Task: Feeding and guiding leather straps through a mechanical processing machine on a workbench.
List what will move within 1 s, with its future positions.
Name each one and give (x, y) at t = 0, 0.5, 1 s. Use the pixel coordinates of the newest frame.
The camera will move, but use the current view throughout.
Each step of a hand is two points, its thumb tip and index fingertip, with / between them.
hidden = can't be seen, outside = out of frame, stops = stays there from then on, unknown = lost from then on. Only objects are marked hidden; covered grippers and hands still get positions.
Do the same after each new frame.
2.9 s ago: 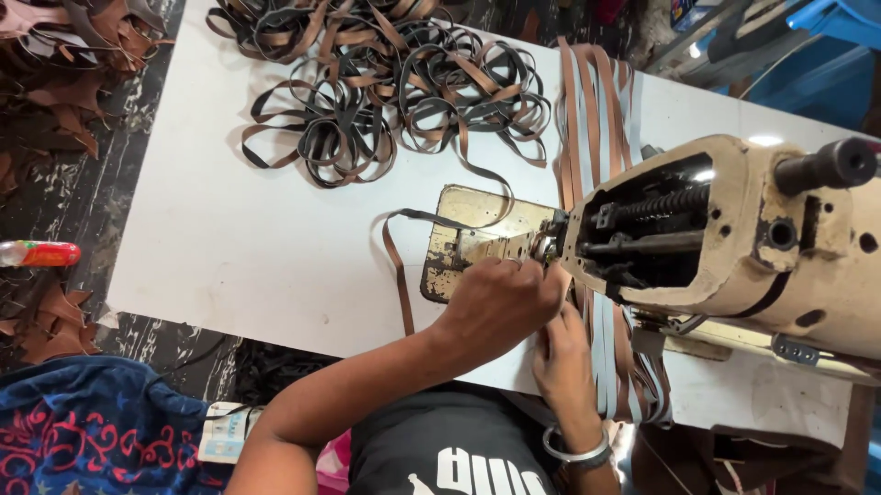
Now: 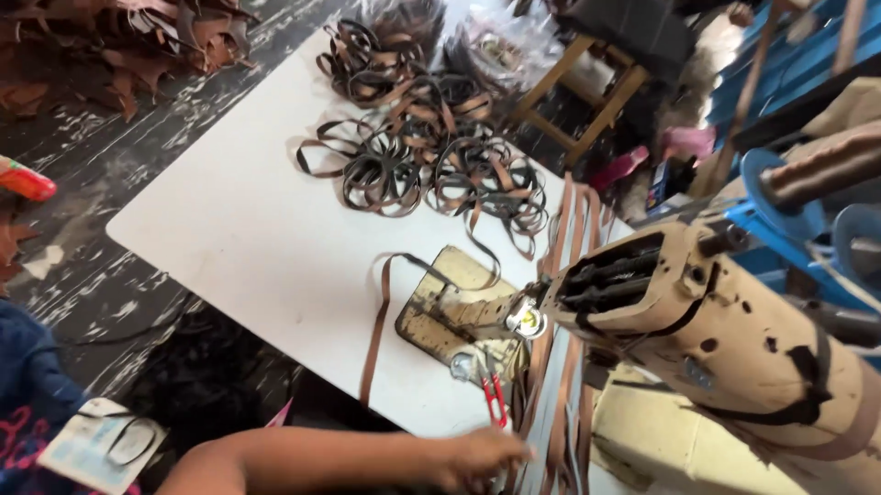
left hand: (528, 454)/(507, 472) (442, 363)/(419, 365) (444, 358)/(421, 366)

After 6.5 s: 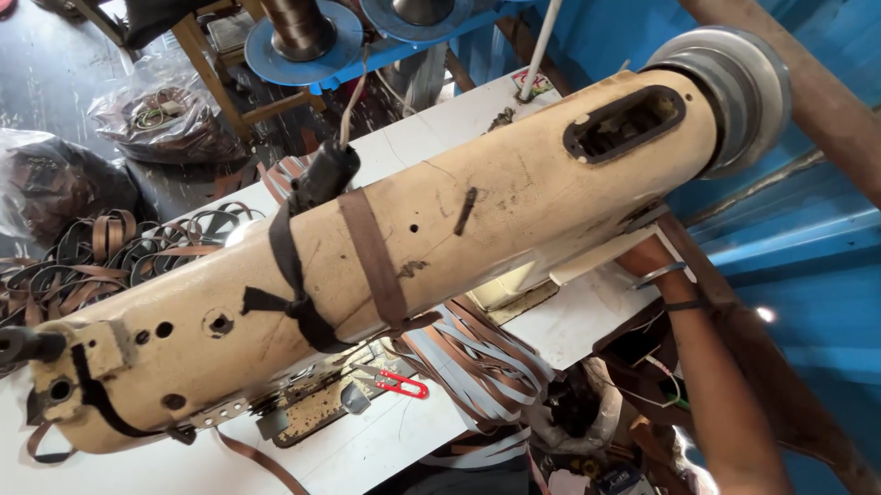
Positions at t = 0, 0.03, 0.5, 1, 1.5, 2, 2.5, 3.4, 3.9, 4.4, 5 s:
red thread snips: (395, 382) (395, 382) (395, 382) (395, 382) (395, 382) (395, 382) (395, 382) (355, 396) (319, 469) outside (518, 421)
right hand: (577, 257)/(568, 235) (575, 254)/(567, 233) (573, 274)/(564, 256) (582, 359)/(593, 343) outside/(319, 483) (336, 491)/(329, 479) (374, 334)/(346, 326) (370, 401)/(361, 380) (303, 446)/(296, 439) outside (545, 368)/(545, 383)

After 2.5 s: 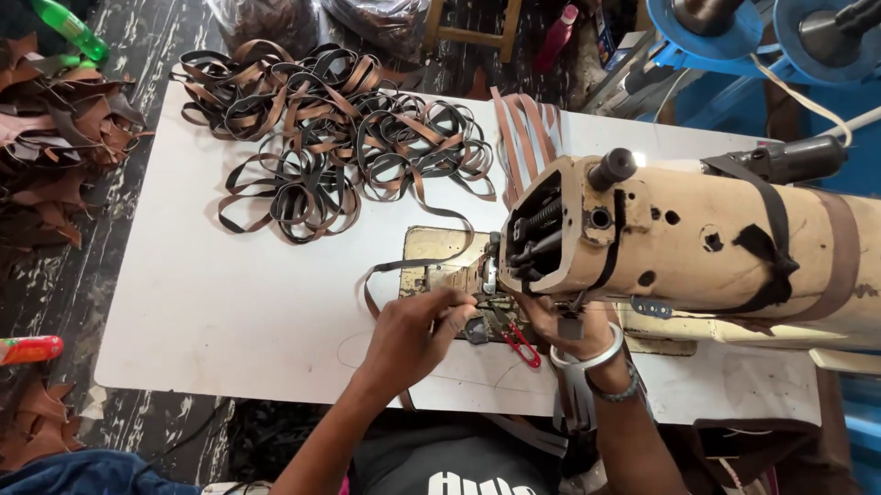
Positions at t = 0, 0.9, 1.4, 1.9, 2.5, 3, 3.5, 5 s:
red thread snips: (519, 342) (499, 332) (473, 376) (466, 425) (671, 448) (567, 463) hidden (661, 379)
brown and black leather strap: (370, 298) (370, 298) (370, 298) (370, 298) (370, 298) (370, 298) (370, 298) (370, 324)
small silver bobbin cover: (476, 331) (476, 331) (476, 331) (476, 331) (476, 331) (476, 331) (467, 334) (499, 293)
left hand: (468, 309)/(467, 300) (371, 343)/(380, 336) (384, 384)/(380, 385) (421, 427)/(420, 429) (440, 426)/(440, 430) (516, 440)/(517, 438) (473, 348)/(467, 323) (391, 357)/(372, 322)
right hand: (542, 292)/(529, 272) (502, 344)/(507, 323) (459, 348)/(447, 337) (440, 395)/(419, 390) (734, 421)/(718, 432) (597, 428)/(571, 419) (679, 441)/(677, 421) (525, 315)/(517, 298)

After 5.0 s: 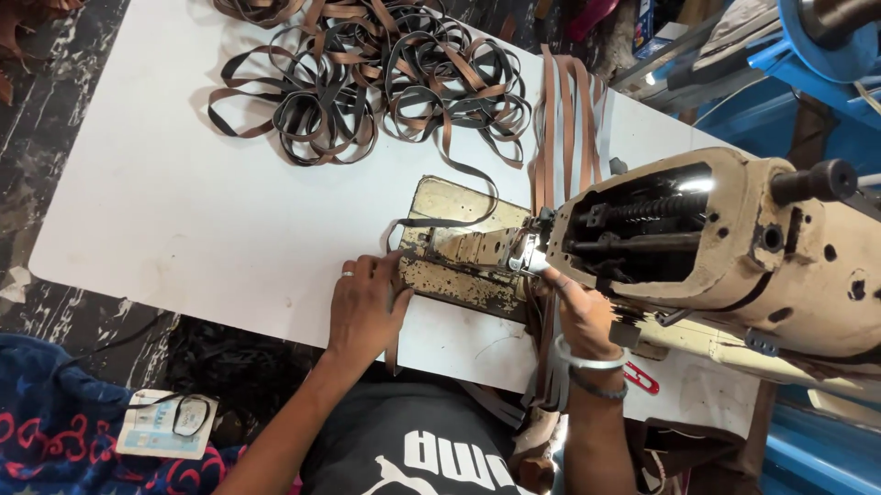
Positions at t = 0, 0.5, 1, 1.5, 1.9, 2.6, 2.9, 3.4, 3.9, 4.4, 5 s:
brown and black leather strap: (392, 254) (411, 271) (454, 301) (525, 275) (565, 279) (526, 277) (531, 283) stops
small silver bobbin cover: (537, 261) (576, 267) stops
left hand: (408, 294)/(398, 253) (400, 297)/(411, 270) (469, 335)/(469, 317) (527, 290)/(532, 244) (567, 278)/(584, 216) (515, 309)/(529, 300) (499, 352)/(514, 359) (521, 255)/(557, 287) (523, 250)/(533, 285) (522, 251)/(535, 287) (529, 253)/(530, 291)
right hand: (549, 289)/(546, 271) (448, 331)/(461, 297) (499, 352)/(505, 343) (574, 294)/(594, 282) (578, 277)/(583, 267) (564, 271)/(574, 265) (525, 308)/(526, 291) (508, 365)/(483, 377) (480, 377)/(455, 395) (486, 372)/(458, 389) (482, 375)/(446, 387)

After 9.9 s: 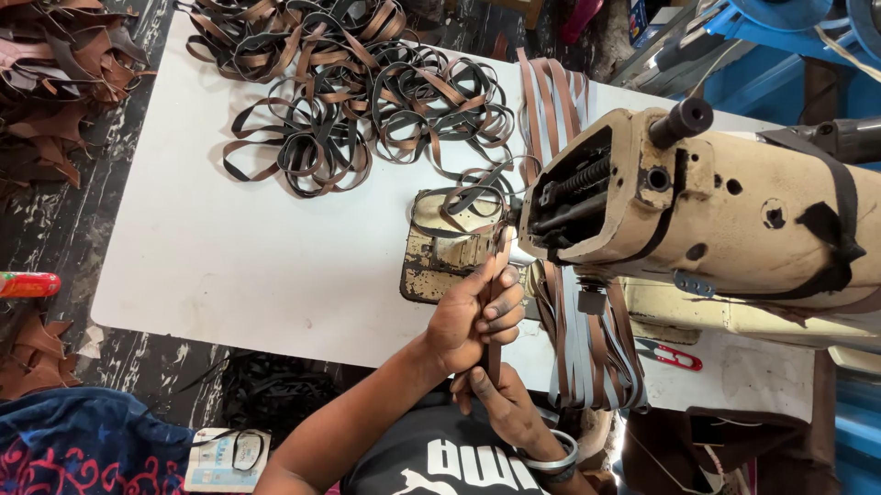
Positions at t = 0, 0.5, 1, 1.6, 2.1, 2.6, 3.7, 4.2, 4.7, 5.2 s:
brown and black leather strap: (497, 282) (495, 284) (501, 287) (513, 299) (520, 274) stops
brown and grey leather strap: hidden hidden hidden hidden (576, 304) (581, 332) (555, 333) (518, 345) (493, 324) (498, 320)
left hand: (487, 254)/(501, 284) (490, 253)/(500, 286) (495, 266)/(516, 299) (437, 202)/(416, 168) (443, 190)/(442, 179) (559, 356)/(555, 335) (561, 291)/(573, 321) (514, 300)/(543, 289) (492, 319)/(506, 301) (502, 302)/(489, 290)
right hand: (477, 369)/(455, 392) (476, 370)/(456, 393) (482, 368)/(463, 390) (491, 357)/(487, 354) (588, 309)/(597, 304) (595, 320)/(601, 298) (580, 441)/(583, 435) (556, 471)/(561, 456) (491, 357)/(491, 339) (486, 363)/(488, 365)

